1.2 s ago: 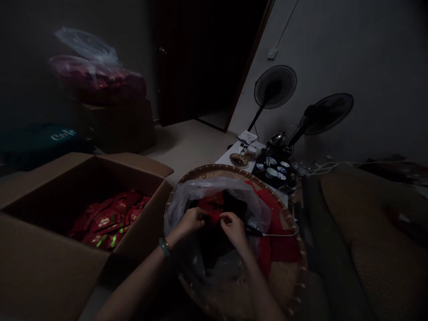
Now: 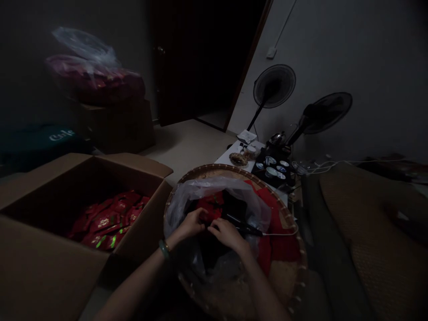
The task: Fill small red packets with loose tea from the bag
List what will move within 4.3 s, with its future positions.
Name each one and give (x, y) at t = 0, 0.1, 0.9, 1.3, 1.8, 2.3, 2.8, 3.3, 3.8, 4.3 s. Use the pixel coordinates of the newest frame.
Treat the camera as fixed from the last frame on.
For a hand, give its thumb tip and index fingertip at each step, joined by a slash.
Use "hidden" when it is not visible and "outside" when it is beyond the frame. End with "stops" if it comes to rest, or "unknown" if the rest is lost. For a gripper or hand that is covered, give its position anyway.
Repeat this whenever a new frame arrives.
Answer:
left hand: (202, 227)/(208, 216) (203, 227)/(209, 217) (206, 227)/(211, 223) (204, 223)/(209, 217) (203, 223)/(208, 216) (202, 221)/(207, 215) (202, 220)/(208, 214) (204, 218)/(208, 211) (204, 217)/(209, 210) (210, 234)/(212, 214)
right hand: (209, 228)/(209, 230) (210, 227)/(210, 230) (217, 232)/(214, 232) (217, 225)/(214, 224) (216, 220)/(213, 221) (211, 229)/(206, 224) (213, 224)/(207, 218) (211, 226)/(208, 214) (212, 226)/(208, 224) (214, 224)/(210, 224)

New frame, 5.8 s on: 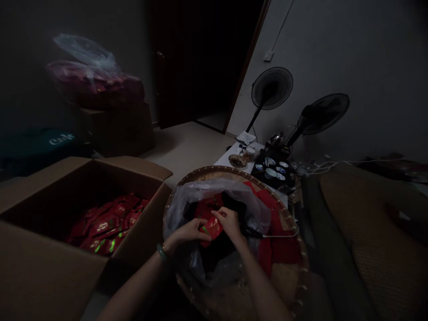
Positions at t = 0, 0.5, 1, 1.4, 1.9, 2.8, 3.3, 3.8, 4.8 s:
small red tea packet: (211, 230) (212, 232) (214, 225) (214, 227) (214, 228) (222, 224) (224, 230) stops
black corded heat sealer: (247, 231) (247, 231) (247, 231) (247, 231) (247, 231) (247, 217) (242, 216) (240, 215) (236, 216)
left hand: (213, 239)/(212, 234) (220, 229)/(218, 230) (221, 235)/(217, 227) (218, 240)/(216, 233) (221, 232)/(221, 230) (229, 234)/(225, 228) (232, 235)/(229, 230) (218, 214)/(226, 222) (225, 221)/(223, 227)
right hand: (212, 211)/(217, 219) (213, 212)/(217, 220) (222, 216)/(221, 213) (219, 216)/(222, 219) (222, 216)/(222, 217) (235, 226)/(233, 210) (230, 219)/(229, 211) stops

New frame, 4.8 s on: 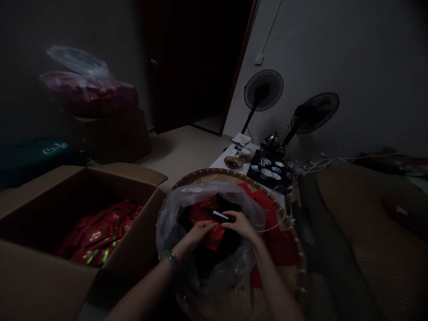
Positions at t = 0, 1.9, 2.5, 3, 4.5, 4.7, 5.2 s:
small red tea packet: (214, 236) (187, 212) hidden hidden hidden hidden hidden
small red tea packet: hidden hidden (201, 225) (200, 221) (203, 233) stops
black corded heat sealer: (226, 218) (241, 240) stops
left hand: (217, 225)/(215, 231) (196, 219)/(200, 217) (193, 220)/(193, 214) (194, 224)/(197, 212) (204, 229)/(201, 226) stops
right hand: (222, 224)/(221, 214) (206, 212)/(208, 196) (210, 227)/(206, 223) (208, 225)/(205, 224) (211, 222)/(211, 210) (211, 223)/(209, 214) (211, 225)/(208, 227)

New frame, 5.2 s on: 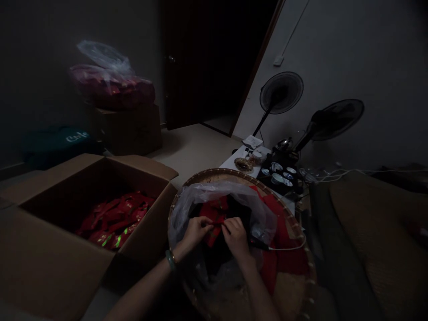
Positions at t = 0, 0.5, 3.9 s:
small red tea packet: (214, 233) (220, 226) (225, 231)
left hand: (213, 227)/(213, 225) (215, 225)/(216, 222) (221, 239)/(228, 221)
right hand: (224, 224)/(220, 226) (221, 230)/(219, 225) (222, 233)/(216, 227)

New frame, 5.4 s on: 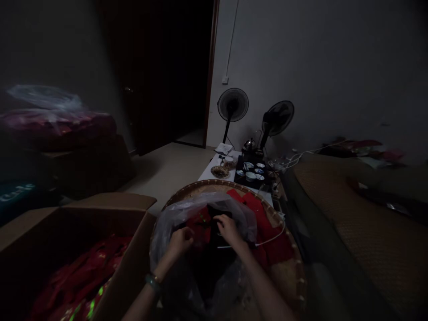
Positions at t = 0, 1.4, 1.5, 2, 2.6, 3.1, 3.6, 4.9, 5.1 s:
left hand: (189, 240)/(194, 235) (195, 237)/(200, 235) (195, 237)/(201, 234) (198, 238)/(203, 235) (198, 241)/(204, 235) (199, 239)/(204, 236) (198, 242)/(203, 233) (197, 241)/(200, 234) (197, 241)/(199, 234)
right hand: (218, 226)/(210, 222) (220, 222)/(219, 218) (220, 223)/(219, 218) (216, 235)/(213, 228) (212, 240)/(207, 233) (211, 240)/(206, 232) (208, 240)/(203, 233) (206, 246)/(203, 245) (206, 255)/(206, 248)

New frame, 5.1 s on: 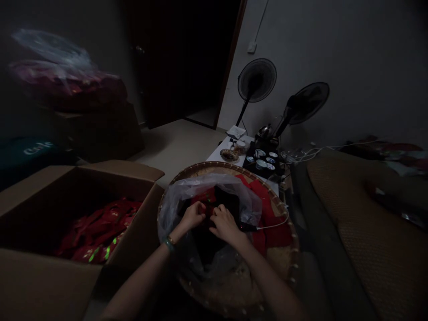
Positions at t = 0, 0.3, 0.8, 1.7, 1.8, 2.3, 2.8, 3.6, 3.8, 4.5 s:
small red tea packet: (208, 213) (209, 211) (210, 212) (211, 213) (210, 213) (208, 214) (208, 215) (206, 221) (206, 222) (208, 225)
left hand: (202, 216)/(205, 210) (202, 217)/(205, 210) (203, 217)/(206, 211) (203, 217)/(206, 211) (203, 217)/(206, 211) (202, 218)/(205, 211) (203, 217)/(205, 211) (210, 227)/(206, 224) (211, 231)/(208, 224) (211, 220)/(211, 222)
right hand: (210, 229)/(210, 223) (227, 211)/(223, 206) (222, 211)/(220, 204) (220, 212)/(218, 209) (216, 215)/(214, 213) (209, 231)/(208, 225) (210, 226)/(207, 218) (220, 204)/(219, 200) (212, 211)/(211, 211) (211, 220)/(213, 222)

